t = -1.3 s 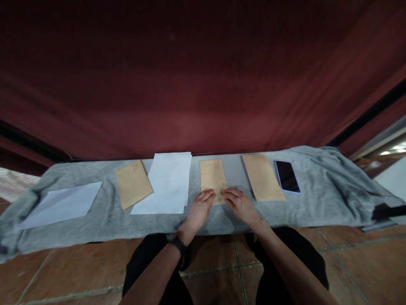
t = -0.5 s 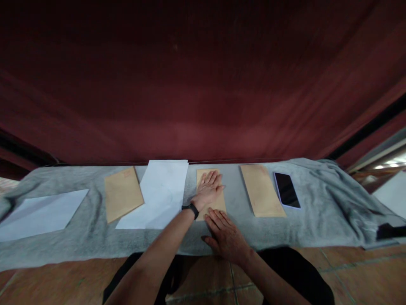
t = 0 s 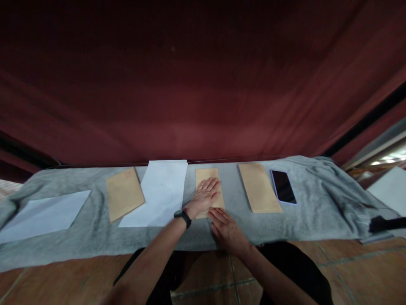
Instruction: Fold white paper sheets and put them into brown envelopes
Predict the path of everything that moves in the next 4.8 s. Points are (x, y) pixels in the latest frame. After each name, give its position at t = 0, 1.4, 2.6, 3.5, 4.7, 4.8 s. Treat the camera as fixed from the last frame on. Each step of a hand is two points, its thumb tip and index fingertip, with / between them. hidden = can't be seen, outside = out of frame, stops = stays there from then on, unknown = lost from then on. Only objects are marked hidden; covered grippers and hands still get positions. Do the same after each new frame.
left hand: (218, 194)/(220, 183) (201, 215)/(199, 195) (203, 212)/(207, 198) (221, 190)/(221, 179) (222, 249)/(222, 221) (222, 249)/(222, 221)
right hand: (213, 226)/(207, 215) (216, 228)/(217, 212) (215, 229)/(215, 213) (212, 230)/(215, 213) (229, 211)/(231, 208) (228, 212)/(231, 208)

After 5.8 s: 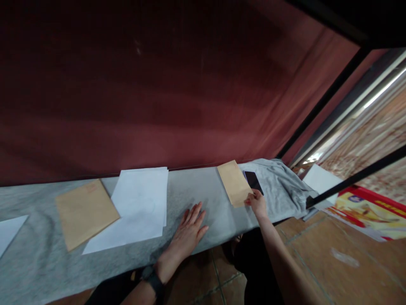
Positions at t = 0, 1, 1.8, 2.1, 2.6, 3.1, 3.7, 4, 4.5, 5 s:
brown envelope: (216, 188) (234, 185) stops
white paper sheet: (136, 207) (136, 206) (144, 211) (146, 211) (183, 207) (197, 201) stops
left hand: (206, 227)/(206, 214) (164, 220)/(153, 212) (180, 218)/(182, 213) (168, 222)/(169, 216) (204, 218)/(205, 211) (190, 211)/(184, 200) (194, 214)/(192, 200) (192, 215)/(185, 202) (186, 216)/(180, 204) (193, 188)/(193, 179)

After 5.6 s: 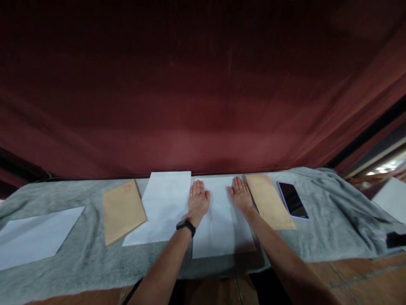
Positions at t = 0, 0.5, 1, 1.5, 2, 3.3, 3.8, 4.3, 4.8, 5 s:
left hand: (206, 193)/(200, 183) (225, 240)/(225, 220) (223, 257)/(225, 235) (219, 260)/(222, 237) (200, 249)/(210, 240) (199, 222)/(194, 202) (197, 222)/(197, 204) (221, 225)/(222, 208) (215, 221)/(210, 205) (213, 221)/(206, 206)
right hand: (230, 188)/(235, 179) (228, 221)/(227, 206) (243, 241)/(244, 218) (248, 251)/(248, 227) (258, 244)/(247, 229) (245, 220)/(246, 207) (246, 222)/(246, 209) (226, 218)/(223, 207) (226, 222)/(231, 207) (232, 222)/(238, 206)

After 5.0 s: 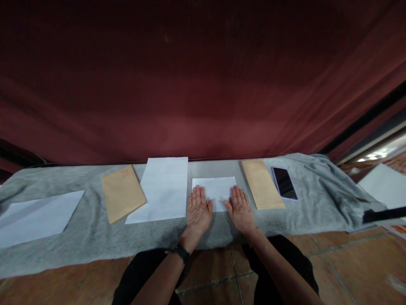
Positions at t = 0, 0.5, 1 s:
right hand: (226, 203)/(232, 189) (229, 201)/(234, 189) (214, 194)/(214, 183)

